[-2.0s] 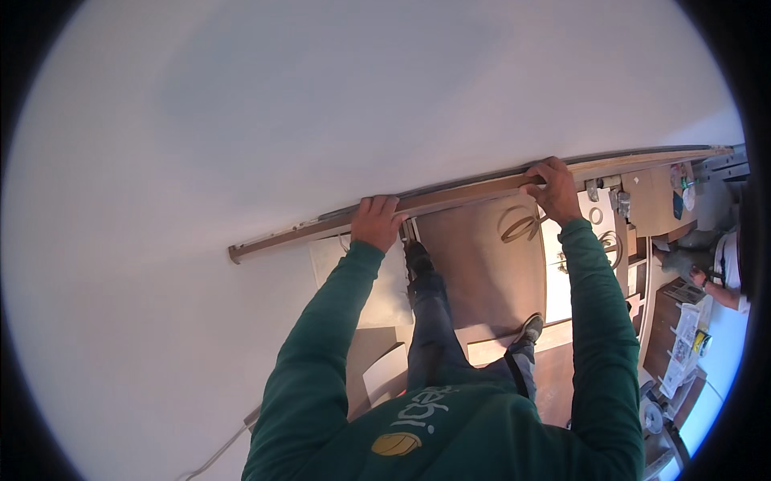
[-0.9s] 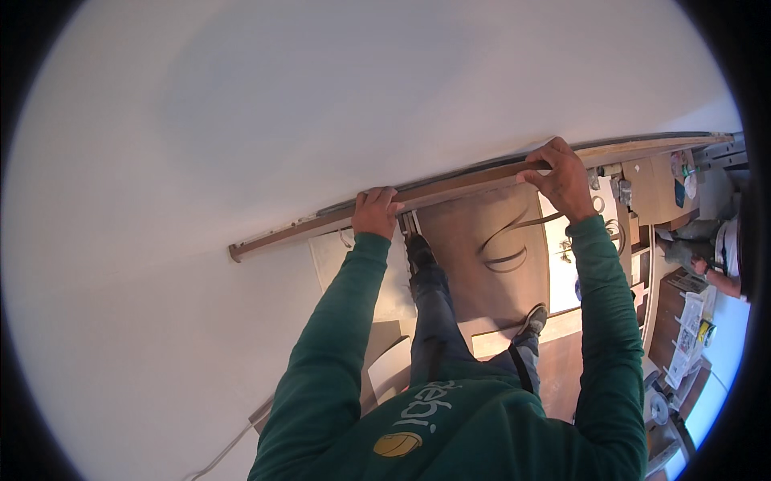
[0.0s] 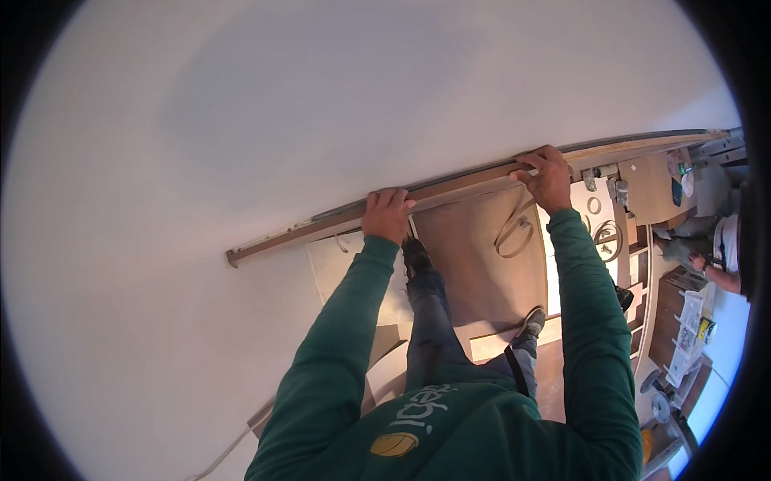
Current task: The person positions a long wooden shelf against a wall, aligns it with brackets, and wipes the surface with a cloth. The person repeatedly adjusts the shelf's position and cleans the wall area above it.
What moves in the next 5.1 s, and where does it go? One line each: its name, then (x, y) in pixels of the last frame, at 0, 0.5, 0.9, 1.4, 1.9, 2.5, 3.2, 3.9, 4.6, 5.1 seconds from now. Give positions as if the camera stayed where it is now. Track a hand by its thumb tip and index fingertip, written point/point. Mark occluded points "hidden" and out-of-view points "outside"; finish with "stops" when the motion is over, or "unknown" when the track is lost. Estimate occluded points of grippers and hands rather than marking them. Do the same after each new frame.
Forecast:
brown edge banding strip: (470, 182) (457, 183) (462, 182) (467, 176) (465, 175) (464, 173) (460, 176) (465, 166) (469, 171) (486, 170)
left hand: (409, 203)/(405, 194) (352, 221)/(347, 209) (327, 229)/(324, 218) (377, 218)/(370, 202) (418, 203)/(407, 188) (435, 203)/(426, 185) (372, 221)/(357, 204) (460, 184)/(454, 173) (463, 185)/(457, 176) (469, 188)/(464, 172)
right hand: (516, 176)/(522, 158) (515, 175)/(522, 157) (516, 176)/(523, 158) (514, 175)/(518, 157) (512, 175)/(517, 158) (510, 175)/(517, 159) (510, 176)/(517, 158) (504, 176)/(511, 159) (508, 183)/(516, 157) (523, 191)/(526, 158)

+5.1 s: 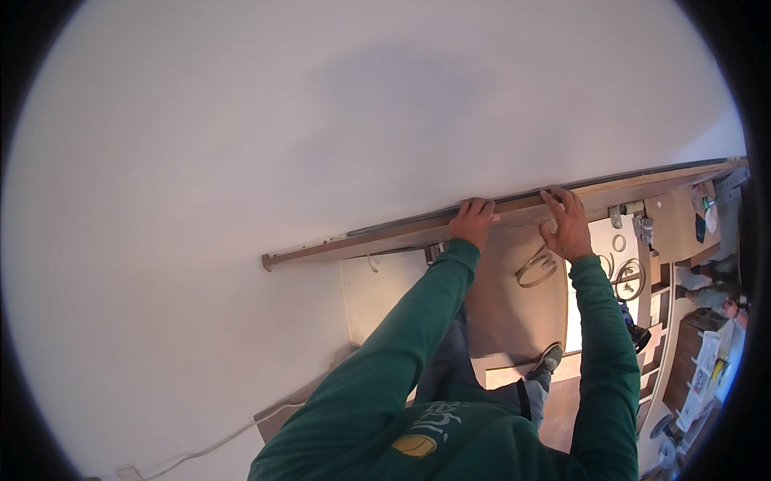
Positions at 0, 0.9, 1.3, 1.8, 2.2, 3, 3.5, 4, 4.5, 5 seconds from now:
long thin dark metal bar: (524, 192) (514, 193) (513, 188) (535, 189) (567, 227) (526, 295) (520, 281) (511, 306) (442, 333) (450, 334)
left hand: (494, 219)/(491, 204) (344, 234)/(337, 234) (342, 239)/(336, 230) (309, 237)/(318, 233) (289, 293)/(293, 286) (312, 332)/(311, 332) (452, 305)/(448, 294) (381, 340)/(375, 338) (389, 350)/(384, 338) (278, 409)/(262, 394)
right hand: (543, 224)/(547, 192) (538, 261)/(543, 249) (536, 260)/(542, 250) (556, 210)/(541, 207) (552, 222)/(538, 221) (464, 309)/(461, 310) (461, 288)/(455, 293) (548, 283)/(542, 301) (536, 308)/(534, 302) (472, 303)/(469, 312)

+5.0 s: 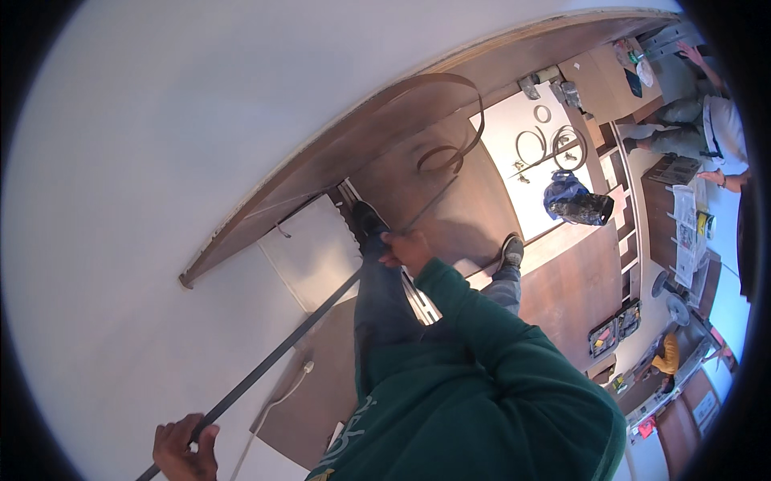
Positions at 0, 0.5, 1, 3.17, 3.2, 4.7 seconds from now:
brown edge banding strip: (367, 106) (367, 106) (367, 106) (367, 106) (367, 106) (344, 135)
long thin dark metal bar: (343, 289) (351, 265) (342, 252) (410, 160) (410, 159) (403, 149)
left hand: (216, 430)/(197, 422) (234, 411)/(220, 404) (218, 427)/(209, 423) (374, 183)/(371, 174) (372, 184)/(370, 175) (237, 252)/(227, 235)
right hand: (385, 233)/(387, 243) (396, 201)/(399, 210) (367, 210)/(369, 219) (466, 250)/(470, 251) (466, 248)/(469, 250) (554, 311)/(565, 308)

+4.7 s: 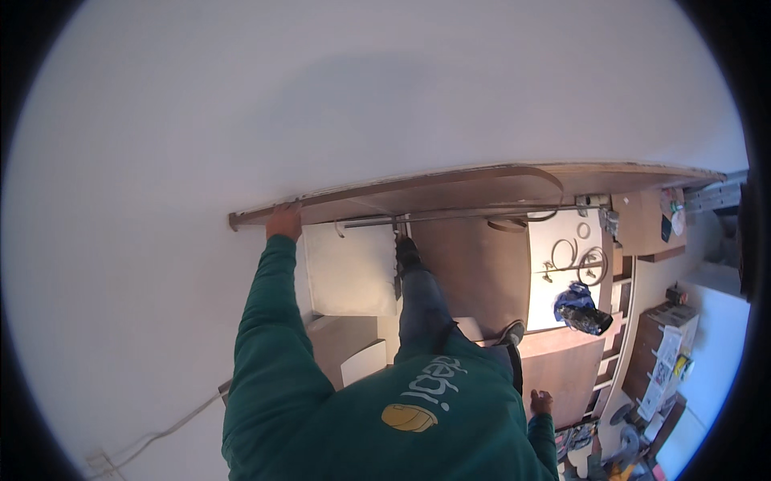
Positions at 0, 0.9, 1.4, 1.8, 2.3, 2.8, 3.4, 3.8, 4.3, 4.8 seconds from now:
brown edge banding strip: (440, 177) (454, 176) (449, 158) (460, 154) (457, 159) (446, 167) (440, 179) (438, 181) (447, 179) (471, 176)
left hand: (300, 220)/(299, 201) (265, 202)/(269, 188) (271, 200)/(271, 190) (257, 185)/(260, 177) (291, 181)/(291, 178) (310, 212)/(310, 211) (313, 208)/(307, 196) (307, 213)/(308, 194) (369, 199)/(363, 184) (446, 186)/(438, 173)
right hand: (533, 392)/(540, 394) (526, 392)/(533, 387) (519, 391)/(525, 397) (528, 388)/(534, 393) (527, 384)/(532, 390) (530, 391)/(528, 397) (546, 382)/(545, 384) (543, 386)/(544, 388) (540, 386)/(541, 386) (536, 367)/(541, 369)

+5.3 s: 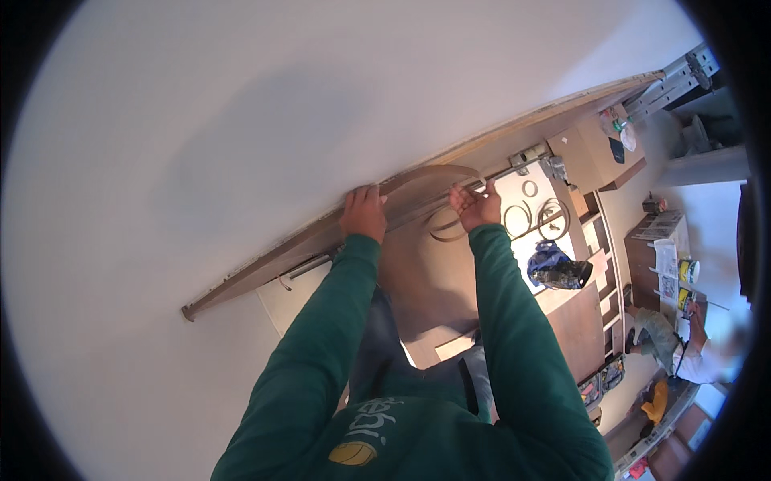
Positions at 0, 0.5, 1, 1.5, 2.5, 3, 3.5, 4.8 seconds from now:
brown edge banding strip: (404, 178) (414, 172) (422, 168) (425, 166) (420, 168) (426, 164) (442, 157) (454, 146)
left hand: (383, 198)/(376, 188) (391, 195)/(386, 182) (388, 194)/(384, 184) (392, 195)/(388, 181) (350, 218)/(337, 204) (398, 194)/(381, 181) (427, 175)/(422, 166) (432, 170)/(420, 164)
right hand: (491, 180)/(464, 186) (517, 150)/(510, 152) (520, 121)/(525, 120) (516, 122)/(523, 118) (518, 124)/(530, 124) (515, 123)/(528, 123) (515, 124)/(527, 127) (512, 113)/(521, 114)

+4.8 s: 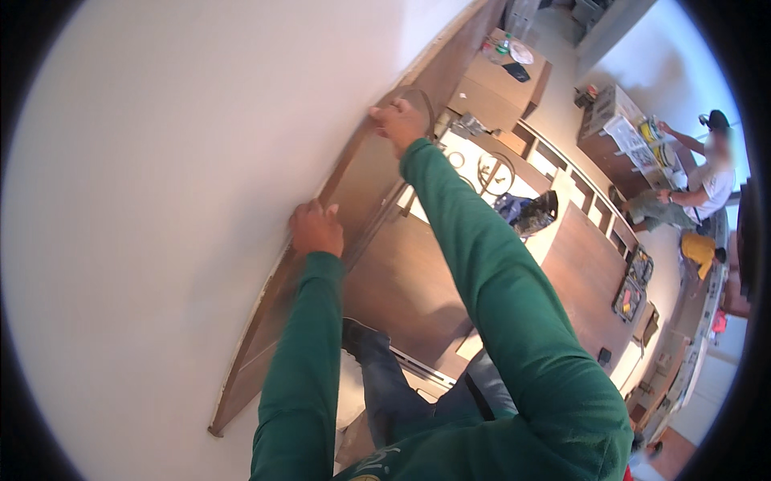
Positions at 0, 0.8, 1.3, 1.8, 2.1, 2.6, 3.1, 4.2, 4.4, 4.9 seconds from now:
brown edge banding strip: (337, 174) (352, 153) (353, 155) (349, 162) (348, 163) (359, 146) (361, 142) (353, 150) (378, 126) (376, 120)
left hand: (330, 208)/(318, 209) (335, 197)/(328, 198) (343, 199)/(329, 199) (313, 240)/(298, 229) (305, 253)/(289, 242) (349, 179)/(338, 172) (348, 175)/(341, 177) (344, 182)/(332, 183) (358, 158)/(350, 165) (345, 154)/(338, 161)
right hand: (372, 108)/(388, 102) (395, 73)/(399, 62) (401, 77)/(407, 64) (407, 76)/(412, 65) (405, 79)/(407, 71) (399, 81)/(402, 69) (398, 81)/(401, 68) (386, 86)/(394, 68) (401, 87)/(406, 78) (444, 63)/(426, 67)

